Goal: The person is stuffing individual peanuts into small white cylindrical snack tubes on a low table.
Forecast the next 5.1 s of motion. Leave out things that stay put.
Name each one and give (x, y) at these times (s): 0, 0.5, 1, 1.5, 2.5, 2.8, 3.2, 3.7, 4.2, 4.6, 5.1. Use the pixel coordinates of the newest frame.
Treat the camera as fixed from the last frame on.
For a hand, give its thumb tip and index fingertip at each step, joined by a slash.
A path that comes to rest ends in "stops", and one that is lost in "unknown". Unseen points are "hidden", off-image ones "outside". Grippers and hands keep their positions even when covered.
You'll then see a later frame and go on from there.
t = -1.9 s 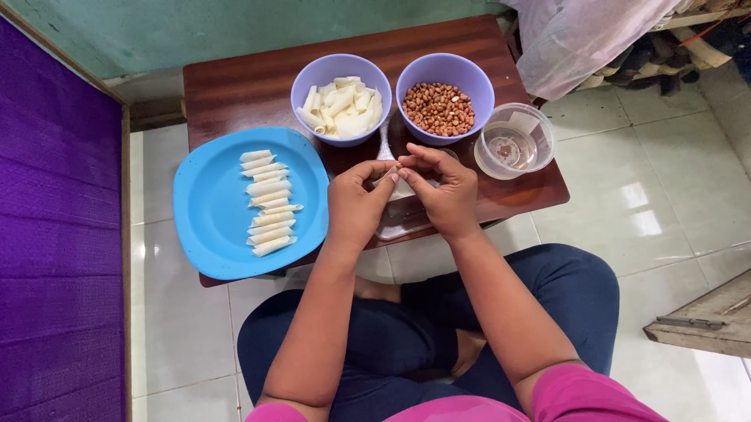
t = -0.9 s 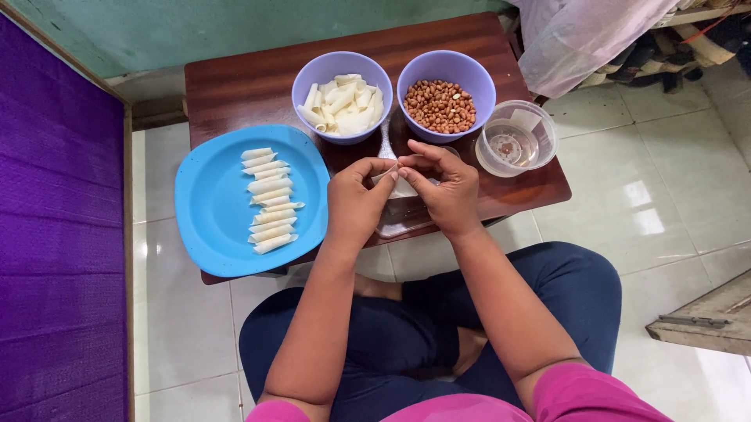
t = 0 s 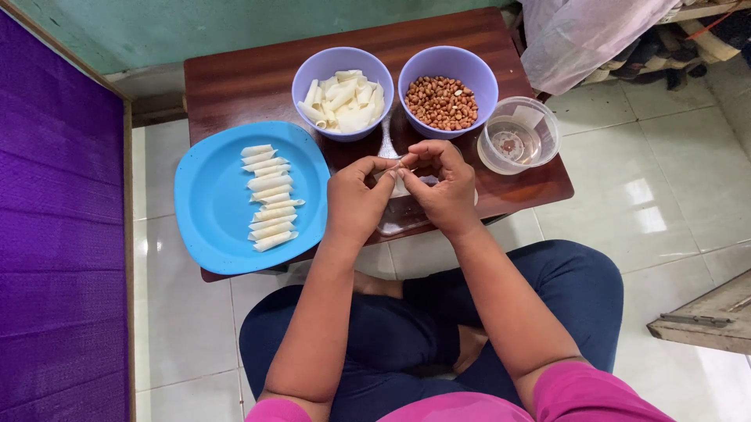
right hand: (399, 171)/(411, 150) (400, 169)/(408, 146) (400, 169)/(405, 146) (400, 171)/(411, 133) (399, 170)/(411, 143) (400, 169)/(412, 147) (398, 173)/(415, 142) (399, 174)/(417, 127) (403, 175)/(415, 129) stops

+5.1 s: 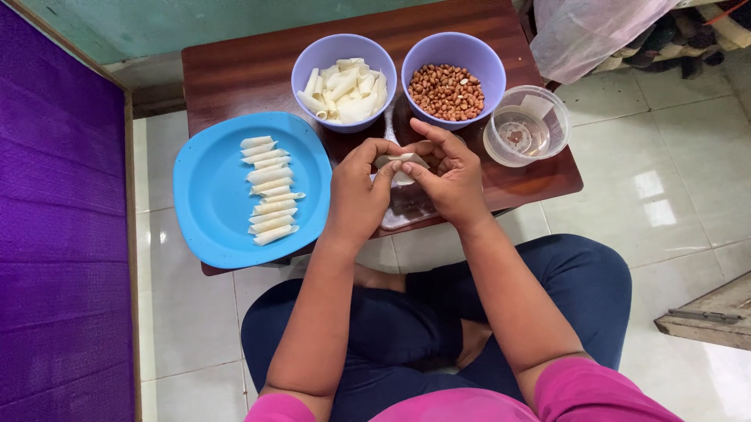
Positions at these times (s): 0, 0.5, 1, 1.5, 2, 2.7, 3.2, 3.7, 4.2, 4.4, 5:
left hand: (399, 162)/(402, 155) (402, 164)/(406, 156) (401, 168)/(409, 159) (397, 174)/(401, 153) (401, 168)/(397, 154) (398, 167)/(391, 161) (400, 170)/(394, 167) (398, 174)/(396, 171) (399, 173)/(392, 150) (404, 171)/(392, 153) (404, 169)/(391, 160)
right hand: (402, 167)/(414, 121) (407, 166)/(418, 121) (403, 164)/(412, 129) (401, 163)/(411, 143) (396, 167)/(408, 142) (402, 169)/(412, 126) (401, 167)/(410, 128) (400, 168)/(406, 138) (402, 166)/(411, 145) (400, 167)/(410, 147) (405, 169)/(413, 139)

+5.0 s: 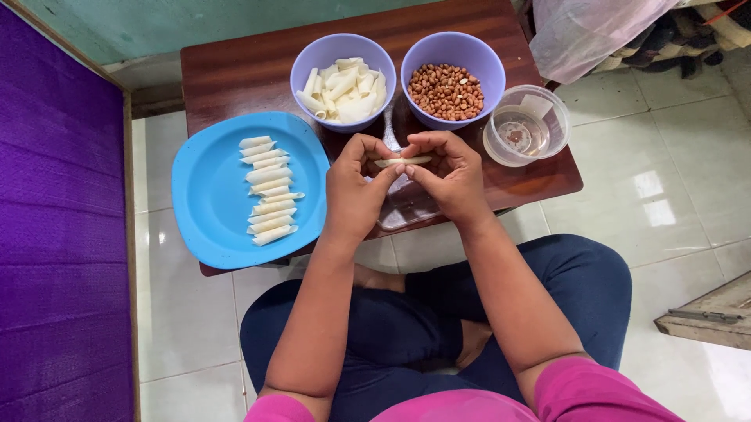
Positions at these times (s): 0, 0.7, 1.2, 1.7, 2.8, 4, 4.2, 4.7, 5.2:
left hand: (403, 168)/(390, 159) (400, 172)/(396, 164) (400, 168)/(393, 147) (398, 170)/(391, 152) (400, 171)/(393, 135) (403, 170)/(395, 142) (408, 174)/(397, 141) (406, 176)/(396, 149) (406, 175)/(398, 153)
right hand: (404, 168)/(412, 138) (403, 166)/(414, 132) (403, 165)/(417, 128) (401, 168)/(413, 128) (404, 171)/(418, 121) (406, 167)/(422, 129) (406, 166)/(422, 129) (406, 169)/(419, 131) (412, 165)/(422, 137)

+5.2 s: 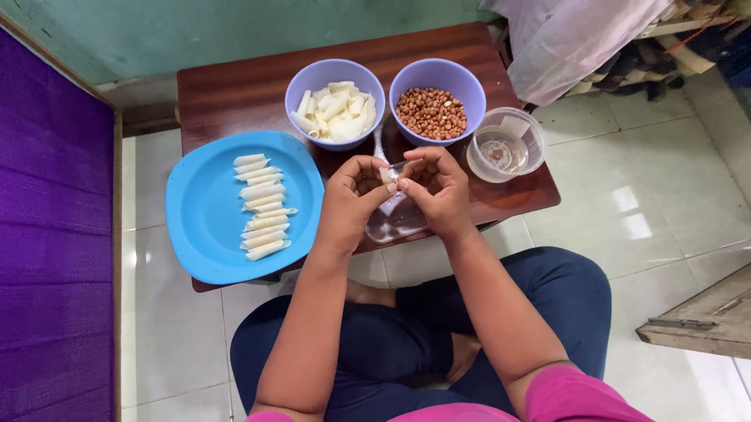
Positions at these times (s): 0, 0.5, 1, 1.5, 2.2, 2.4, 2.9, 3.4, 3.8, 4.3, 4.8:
left hand: (396, 189)/(388, 169) (399, 197)/(398, 176) (402, 197)/(399, 179) (402, 194)/(396, 180) (404, 196)/(388, 183) (405, 197)/(389, 184) (406, 202)/(391, 185) (403, 198)/(392, 178) (394, 199)/(392, 167) (394, 200)/(397, 174) (394, 198)/(394, 166)
right hand: (401, 180)/(410, 155) (435, 168)/(429, 148) (403, 194)/(401, 176) (403, 192)/(395, 182) (398, 195)/(398, 191) (397, 195)/(399, 192) (401, 196)/(403, 194) stops

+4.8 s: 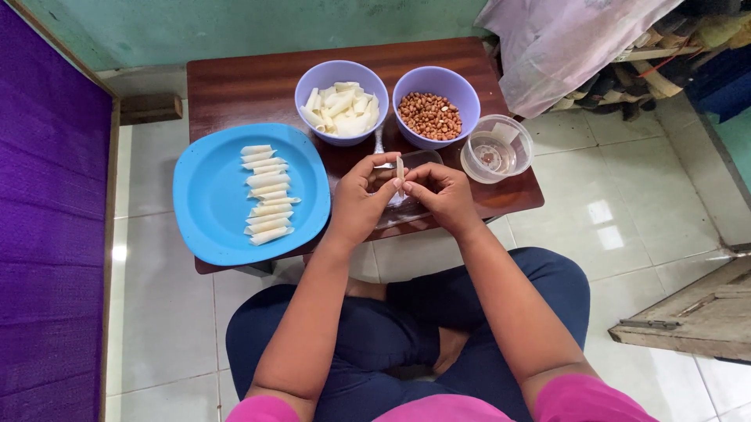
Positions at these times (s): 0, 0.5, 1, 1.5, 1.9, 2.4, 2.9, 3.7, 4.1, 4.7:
left hand: (398, 184)/(400, 154) (404, 184)/(401, 165) (405, 188)/(401, 172) (408, 188)/(401, 166) (404, 185)/(404, 168) (405, 183)/(405, 167) (410, 188)/(406, 165) (411, 191)/(403, 172) (411, 188)/(400, 172) (412, 191)/(396, 172)
right hand: (404, 189)/(404, 184) (404, 191)/(406, 183) (407, 191)/(409, 185) (408, 190)/(411, 183) (409, 189)/(411, 183) (410, 188)/(413, 181) (410, 186)/(413, 179) (413, 184)/(416, 178) stops

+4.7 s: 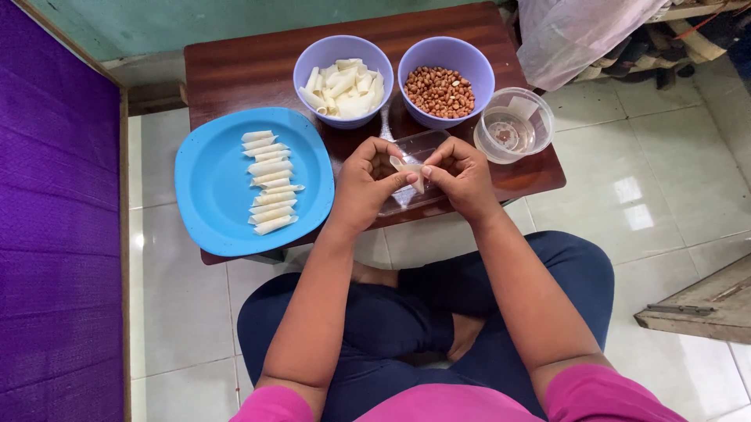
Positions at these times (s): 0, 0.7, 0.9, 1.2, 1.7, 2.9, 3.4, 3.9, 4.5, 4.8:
left hand: (418, 178)/(402, 158) (417, 177)/(402, 142) (417, 176)/(398, 133) (413, 176)/(398, 132) (415, 176)/(403, 130) (415, 174)/(404, 138) stops

